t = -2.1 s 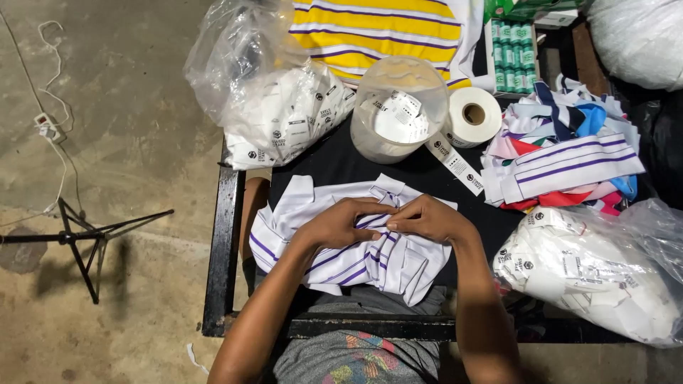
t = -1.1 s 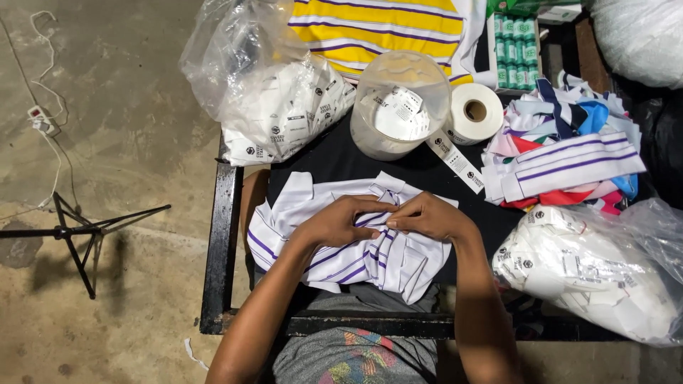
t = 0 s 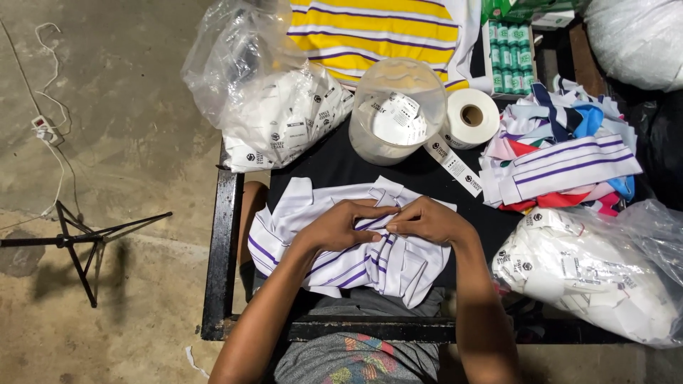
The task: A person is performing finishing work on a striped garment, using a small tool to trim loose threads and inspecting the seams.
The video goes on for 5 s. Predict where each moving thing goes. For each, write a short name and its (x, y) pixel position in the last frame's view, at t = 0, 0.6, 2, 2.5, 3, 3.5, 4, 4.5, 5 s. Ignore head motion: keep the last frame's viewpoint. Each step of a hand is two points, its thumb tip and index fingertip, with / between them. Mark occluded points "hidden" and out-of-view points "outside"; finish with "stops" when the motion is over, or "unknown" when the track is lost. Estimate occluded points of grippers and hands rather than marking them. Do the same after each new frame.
right hand: (387, 230)/(395, 241) (392, 228)/(383, 227) stops

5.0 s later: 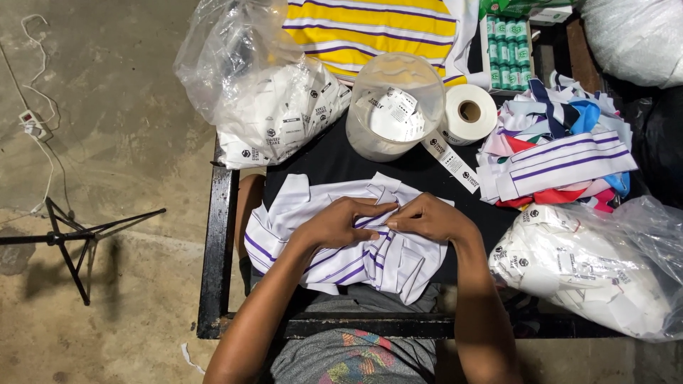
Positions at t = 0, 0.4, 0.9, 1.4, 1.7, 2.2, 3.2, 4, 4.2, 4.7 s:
white garment with purple stripes: (350, 245) (349, 246) (350, 245) (349, 246) (349, 246) (350, 247) (352, 227) (352, 234) stops
small red thread snips: hidden hidden hidden hidden hidden hidden (404, 204) (398, 202) (399, 206) (409, 222)
left hand: (376, 236)/(397, 204) (376, 237)/(397, 205) (378, 236)/(398, 204) (377, 235)/(398, 202) (376, 237)/(397, 204) (376, 237)/(398, 203) (347, 184)/(348, 153) (360, 197)/(368, 177) (358, 196)/(366, 176) (369, 211)/(376, 188)
right hand: (392, 225)/(385, 224) (388, 226)/(379, 224) (389, 226)/(382, 226) (389, 227)/(381, 228) (389, 228)/(381, 228) (390, 228)/(382, 228) (407, 210)/(396, 200) (369, 214)/(374, 199) (377, 210)/(375, 204) (386, 234)/(382, 232)

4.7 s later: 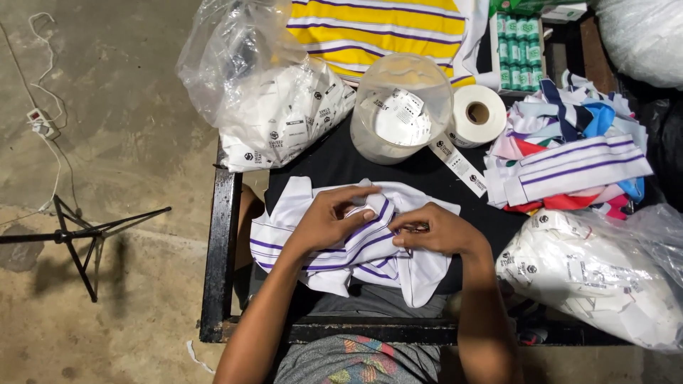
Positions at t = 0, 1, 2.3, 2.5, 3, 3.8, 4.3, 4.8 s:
white garment with purple stripes: (357, 241) (361, 227) (363, 240) (362, 238) (361, 234) (362, 238) stops
small red thread snips: (414, 227) (465, 190) (404, 216) (403, 216) (403, 210) (416, 209) (407, 219) (410, 217)
left hand: (373, 215)/(380, 192) (301, 207)/(304, 212) (378, 202)/(366, 204) (370, 185)/(373, 191) (359, 185)/(355, 182) (378, 222)/(382, 203) (379, 224)/(385, 207) (381, 229)/(390, 206)
right hand: (390, 239)/(386, 236) (436, 189)/(434, 193) (379, 217)/(378, 216) (380, 214)/(386, 220) (387, 213)/(392, 217) (403, 210)/(390, 195) (391, 221)/(384, 219) (394, 223)/(388, 215)

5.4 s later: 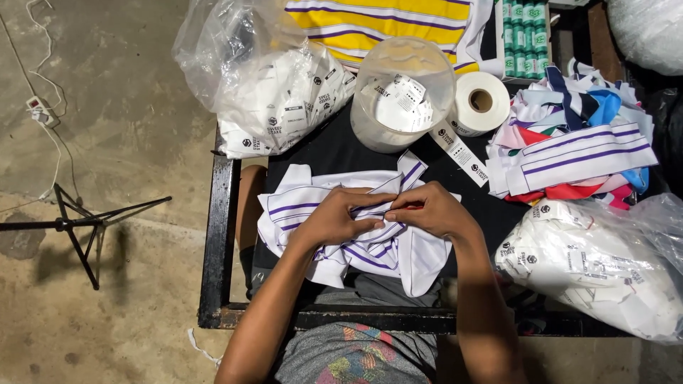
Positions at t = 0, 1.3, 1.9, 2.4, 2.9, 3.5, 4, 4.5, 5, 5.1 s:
left hand: (383, 226)/(395, 198) (383, 228)/(396, 194) (384, 227)/(397, 192) (384, 227)/(397, 192) (384, 226)/(397, 192) (383, 227)/(397, 191) (385, 226)/(396, 189) (363, 212)/(382, 189) (357, 196)/(373, 197) (361, 200)/(375, 201)

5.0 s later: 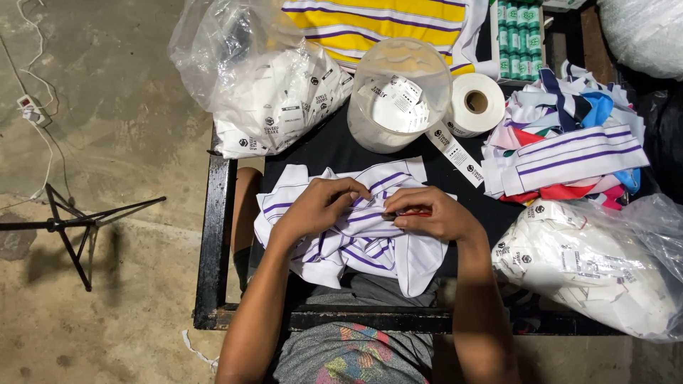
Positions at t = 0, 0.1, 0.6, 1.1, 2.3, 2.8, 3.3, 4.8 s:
left hand: (354, 195)/(371, 196) (358, 199)/(372, 200) (372, 221)/(382, 199) (369, 221)/(382, 200) (372, 223)/(387, 198) stops

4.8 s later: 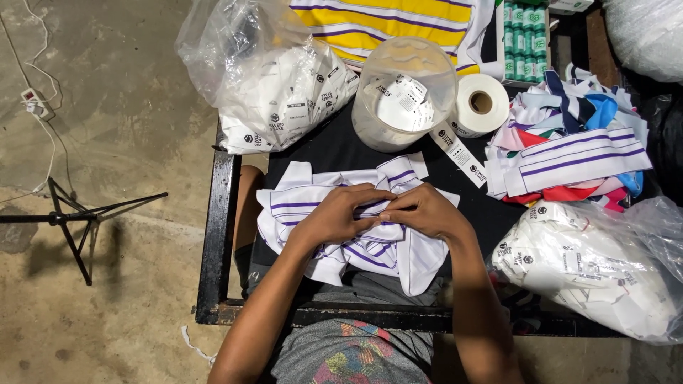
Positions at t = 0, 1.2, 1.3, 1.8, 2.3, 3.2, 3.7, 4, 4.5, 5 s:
left hand: (378, 223)/(393, 196) (377, 225)/(394, 195) (376, 225)/(394, 196) (370, 222)/(392, 185) (365, 205)/(383, 200) (377, 219)/(381, 201) (380, 220)/(387, 200) stops
right hand: (384, 218)/(377, 214) (384, 220)/(375, 216) (382, 222)/(375, 215) (385, 230)/(380, 222) (399, 228)/(399, 224) (389, 215)/(379, 210) stops

